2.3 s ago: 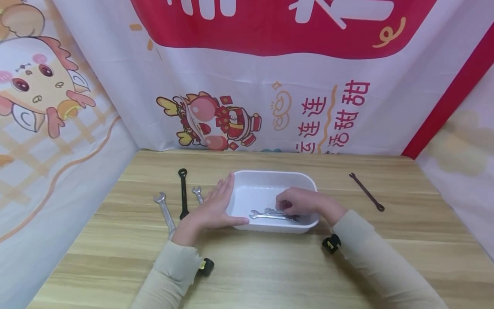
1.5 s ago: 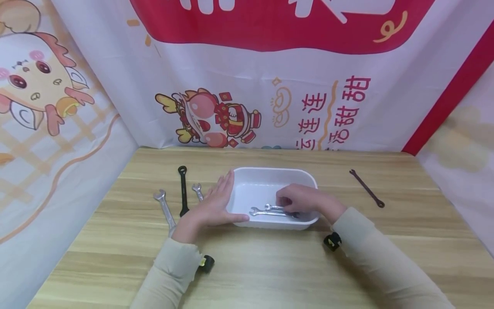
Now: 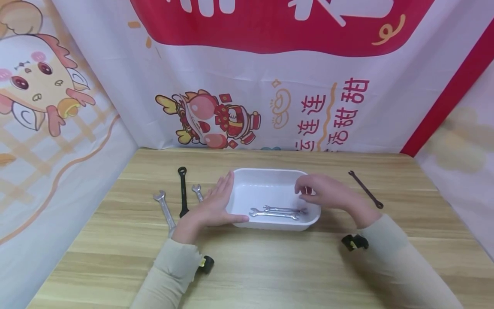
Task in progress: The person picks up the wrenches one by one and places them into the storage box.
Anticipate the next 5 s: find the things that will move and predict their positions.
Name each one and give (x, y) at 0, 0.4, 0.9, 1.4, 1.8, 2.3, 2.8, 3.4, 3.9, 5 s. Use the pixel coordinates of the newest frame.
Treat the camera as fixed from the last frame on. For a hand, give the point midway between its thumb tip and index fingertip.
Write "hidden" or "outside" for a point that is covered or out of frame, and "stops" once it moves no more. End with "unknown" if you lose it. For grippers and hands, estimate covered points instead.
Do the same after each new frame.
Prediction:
right hand: (294, 197) (306, 190) (325, 181) (343, 179) (350, 182) (353, 183) (357, 184) (357, 187) (357, 190) (356, 194)

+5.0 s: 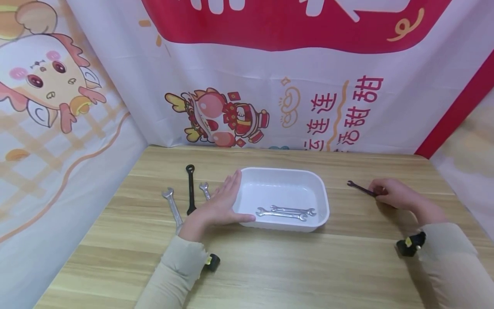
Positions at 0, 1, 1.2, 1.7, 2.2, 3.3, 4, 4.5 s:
dark purple wrench: (373, 193) (376, 191) (376, 190) (375, 186) (370, 184) (347, 182) (328, 183) (316, 183)
right hand: (367, 196) (369, 193) (369, 192) (369, 188) (363, 187) (341, 185) (322, 185) (311, 186)

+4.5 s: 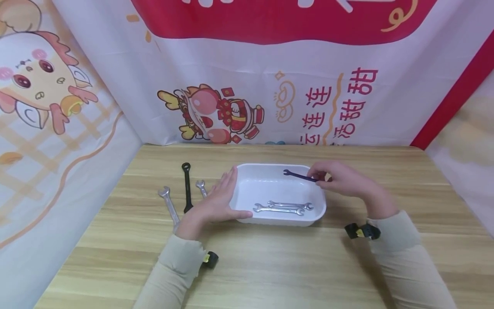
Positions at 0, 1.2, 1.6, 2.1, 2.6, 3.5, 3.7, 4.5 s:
dark purple wrench: (311, 179) (284, 190) (281, 192) (281, 195) stops
right hand: (306, 181) (280, 192) (277, 194) (276, 197) (275, 199) (277, 200) (276, 199) (288, 188)

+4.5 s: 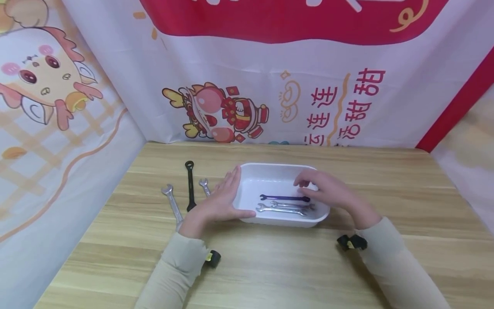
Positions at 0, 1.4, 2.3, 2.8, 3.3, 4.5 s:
left hand: (244, 188) (244, 189) (212, 192) (209, 199) (211, 202) (207, 208)
right hand: (292, 189) (309, 195) stops

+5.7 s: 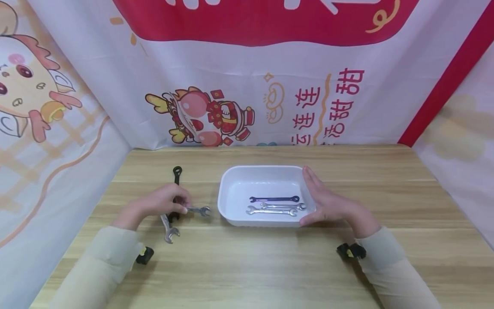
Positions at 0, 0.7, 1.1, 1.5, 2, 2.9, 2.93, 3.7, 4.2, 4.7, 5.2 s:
medium silver wrench: (184, 209) (186, 196) (200, 188) (212, 182) (228, 180) (253, 180) (253, 180) (256, 186) (255, 191) stops
left hand: (186, 211) (187, 198) (201, 190) (214, 184) (228, 182) (254, 182) (254, 183) (257, 189) (255, 192) stops

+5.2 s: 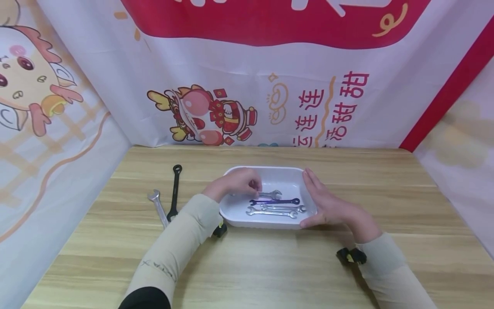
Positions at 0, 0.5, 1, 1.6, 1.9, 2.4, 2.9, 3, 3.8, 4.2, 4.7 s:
left hand: (256, 194) (257, 197) (257, 197) (243, 188) (229, 187) (188, 183) (161, 192) (159, 198) (159, 213) (158, 214) (155, 219)

